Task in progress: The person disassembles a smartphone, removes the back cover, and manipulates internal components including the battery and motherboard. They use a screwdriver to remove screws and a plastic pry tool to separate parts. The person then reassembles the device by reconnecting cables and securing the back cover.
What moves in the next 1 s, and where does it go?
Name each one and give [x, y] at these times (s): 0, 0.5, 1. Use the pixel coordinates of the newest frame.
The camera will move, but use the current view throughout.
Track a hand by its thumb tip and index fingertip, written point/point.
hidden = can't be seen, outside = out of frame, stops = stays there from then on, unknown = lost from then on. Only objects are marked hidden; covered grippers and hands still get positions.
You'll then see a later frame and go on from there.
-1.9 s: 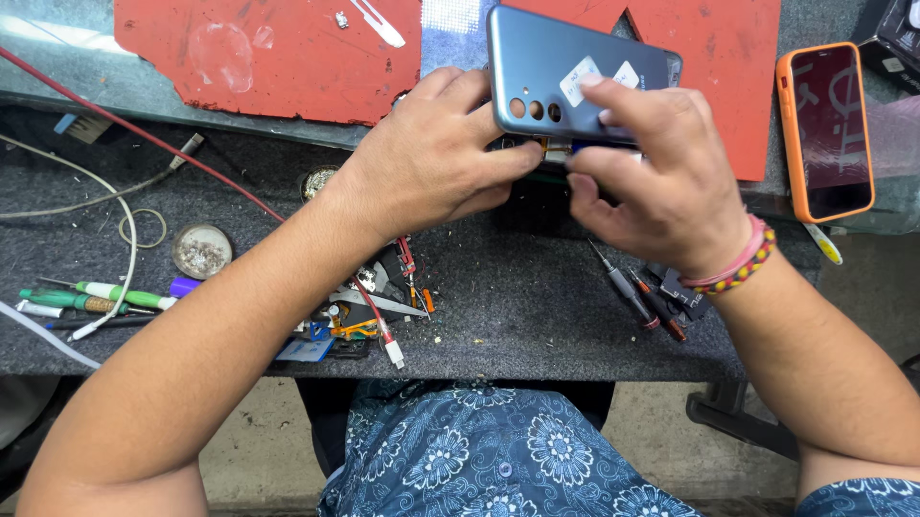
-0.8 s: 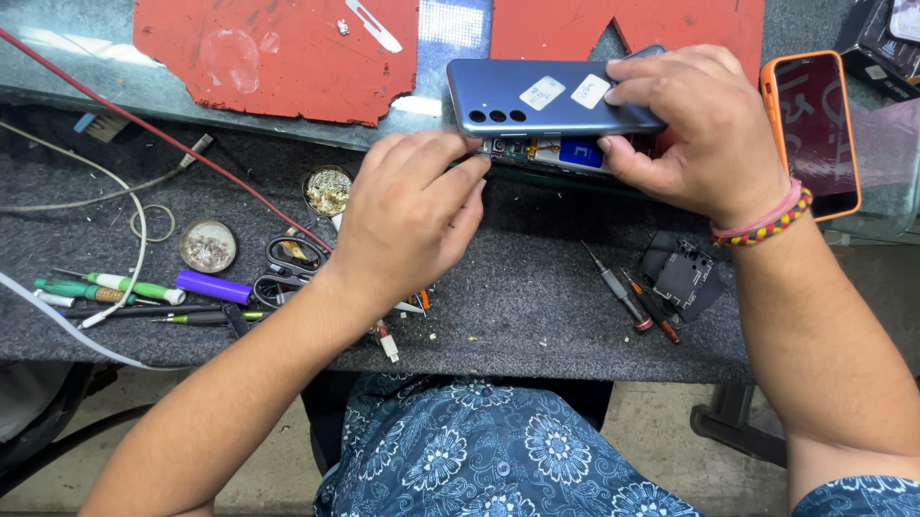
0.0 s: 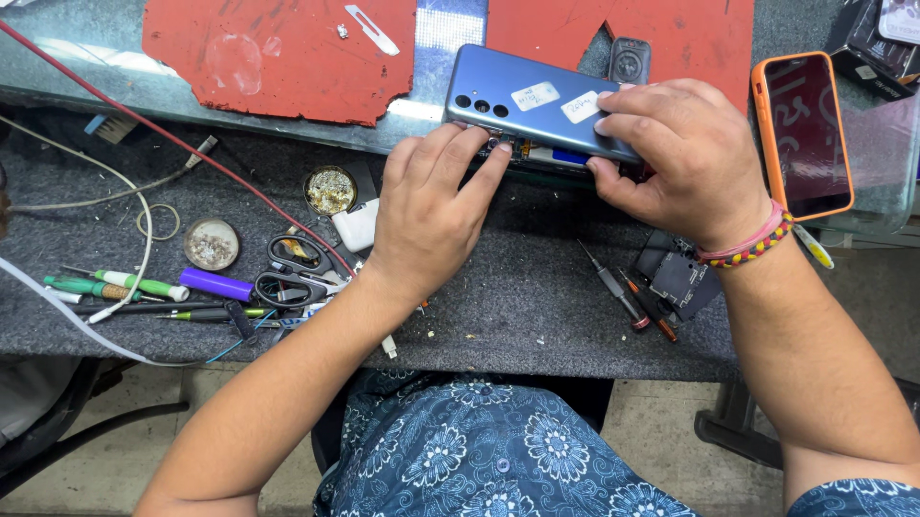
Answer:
left hand: [489, 180]/[501, 145] [505, 160]/[515, 159] [521, 148]/[534, 153]
right hand: [588, 159]/[602, 121] [601, 165]/[615, 145] [569, 192]/[572, 176]

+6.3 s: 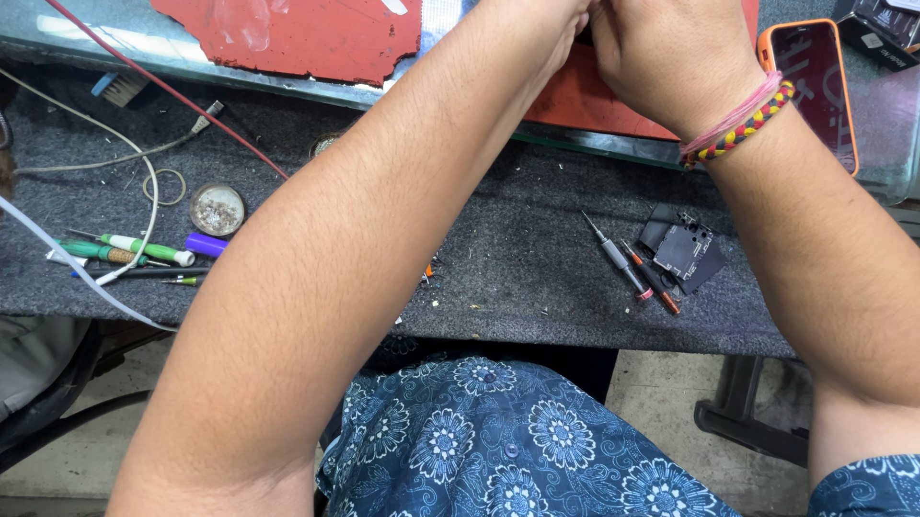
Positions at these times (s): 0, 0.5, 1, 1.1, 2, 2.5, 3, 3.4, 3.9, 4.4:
blue phone back cover: hidden hidden hidden hidden [548, 49] [569, 54] [576, 54] [572, 52] [562, 30] [550, 21]
opened smartphone body: hidden hidden hidden hidden [562, 108] [555, 102] [561, 103] [538, 102] [527, 102] [556, 95]

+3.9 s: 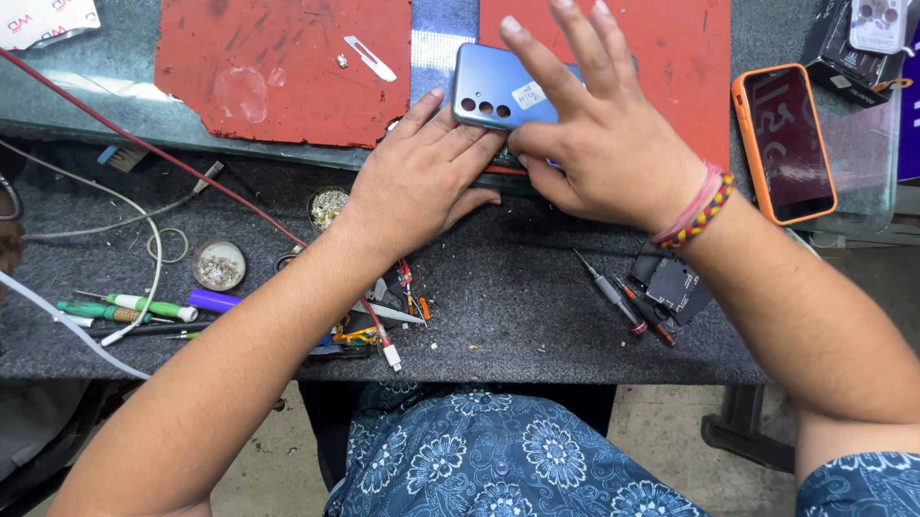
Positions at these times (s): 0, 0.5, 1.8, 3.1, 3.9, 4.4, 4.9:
blue phone back cover: [538, 89] [522, 82] [528, 69] [539, 71] stops
opened smartphone body: [509, 155] [536, 148] [545, 142] [552, 139] [528, 225] [486, 313] [450, 411]
red charging cable: [230, 194] [230, 194] [238, 205] [293, 152] [301, 135] [285, 171] [322, 215]
left hand: [494, 204]/[502, 128] [494, 205]/[503, 120] [512, 195]/[504, 124] [496, 188]/[502, 135] [506, 294]/[494, 230] [444, 332]/[452, 301] [427, 402]/[440, 365]
right hand: [528, 160]/[536, 145] [537, 152]/[527, 133] [529, 252]/[510, 231] [583, 223]/[578, 201] [559, 248]/[568, 228] [520, 332]/[521, 328] [568, 373]/[558, 334]

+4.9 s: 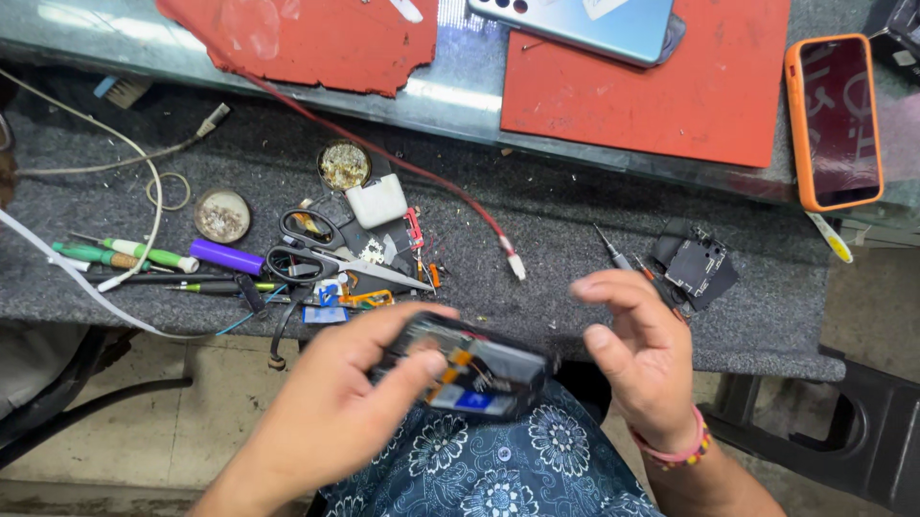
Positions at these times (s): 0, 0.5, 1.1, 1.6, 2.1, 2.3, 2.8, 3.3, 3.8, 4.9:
opened smartphone body: [463, 369] [492, 372] [507, 376] [514, 379] [516, 381] [516, 381] [523, 380] [523, 381] [524, 384] [504, 375]
left hand: [440, 358]/[455, 321] [488, 398]/[497, 309] [504, 413]/[506, 315] [507, 417]/[509, 320] [507, 420]/[507, 323] [507, 420]/[506, 322] [509, 420]/[507, 319] [510, 424]/[508, 319] [510, 427]/[508, 321] [497, 399]/[500, 310]
right hand: [587, 338]/[578, 298] [519, 377]/[514, 344] [530, 377]/[522, 355] [533, 380]/[526, 356] [533, 379]/[531, 352] [535, 381]/[528, 356] [545, 385]/[536, 362] [545, 384]/[535, 362] [543, 385]/[536, 367] [540, 367]/[526, 353]

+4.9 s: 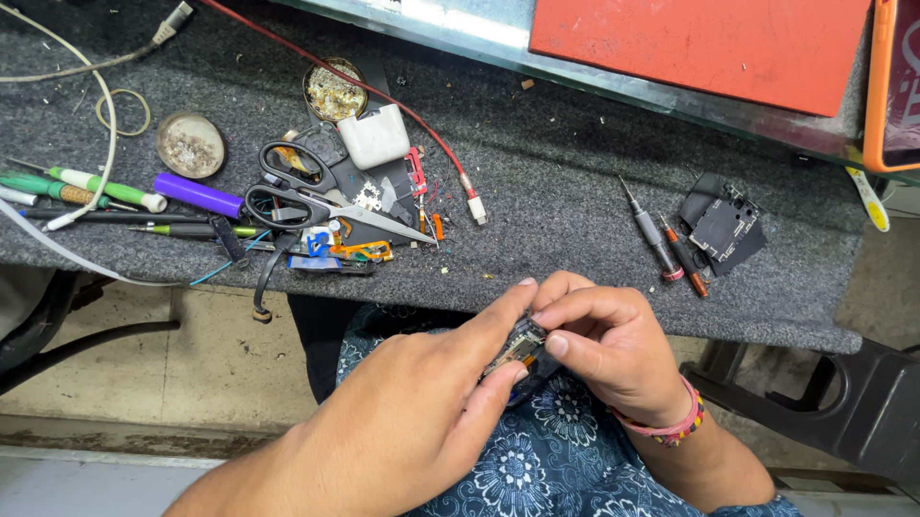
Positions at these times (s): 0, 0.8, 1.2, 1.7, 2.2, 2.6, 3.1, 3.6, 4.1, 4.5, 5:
opened smartphone body: [517, 353] [529, 355] [472, 352] [360, 290] [369, 283] [347, 280] [365, 290] [364, 290] [366, 287] [382, 284] [436, 306]
red charging cable: [345, 78] [345, 78] [345, 78] [307, 52] [301, 40] [362, 69] [318, 97] [320, 113] [340, 102] [341, 103] [475, 54]
left hand: [514, 384]/[519, 283] [520, 394]/[522, 290] [451, 356]/[461, 282] [262, 269]/[268, 211] [267, 255]/[282, 201] [245, 255]/[254, 200] [264, 262]/[269, 207] [264, 265]/[269, 209] [272, 266]/[271, 210] [295, 267]/[295, 218] [423, 330]/[407, 276]
right hand: [554, 343]/[539, 327] [551, 347]/[543, 328] [542, 341]/[524, 319] [508, 231]/[474, 211] [516, 238]/[484, 219] [540, 276]/[519, 272] [537, 321]/[523, 324] [528, 321]/[518, 323] [527, 319]/[517, 316] [528, 299]/[518, 295] [481, 312]/[489, 253]

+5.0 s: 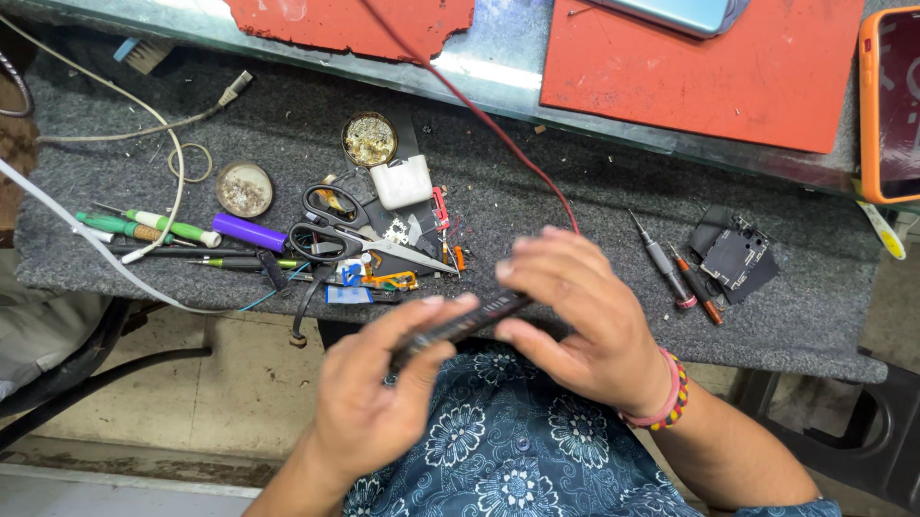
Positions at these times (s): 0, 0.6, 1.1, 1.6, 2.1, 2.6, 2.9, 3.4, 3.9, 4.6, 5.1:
opened smartphone body: [460, 325] [494, 354] [504, 289] [510, 305] [459, 316] [457, 293] [420, 284] [416, 284] [419, 265] [430, 245] [429, 238]
red charging cable: [489, 121] [498, 129] [512, 126] [471, 127] [395, 139] [398, 137] [371, 141] [291, 50] outside outside outside
left hand: [448, 346]/[435, 296] [487, 371]/[480, 333] [444, 316]/[438, 268] [464, 388]/[449, 283] [432, 331]/[440, 303] [416, 317]/[412, 291] [360, 298]/[346, 268] [352, 290]/[347, 268] [353, 263]/[346, 237] [366, 246]/[357, 221] [359, 241]/[354, 218]
right hand: [501, 331]/[507, 277] [500, 353]/[518, 316] [485, 352]/[463, 328] [518, 332]/[500, 306] [482, 347]/[466, 293] [528, 309]/[530, 207] [536, 295]/[536, 258] [532, 294]/[532, 283] [533, 283]/[533, 272] [534, 259]/[537, 245] [536, 244]/[540, 239]

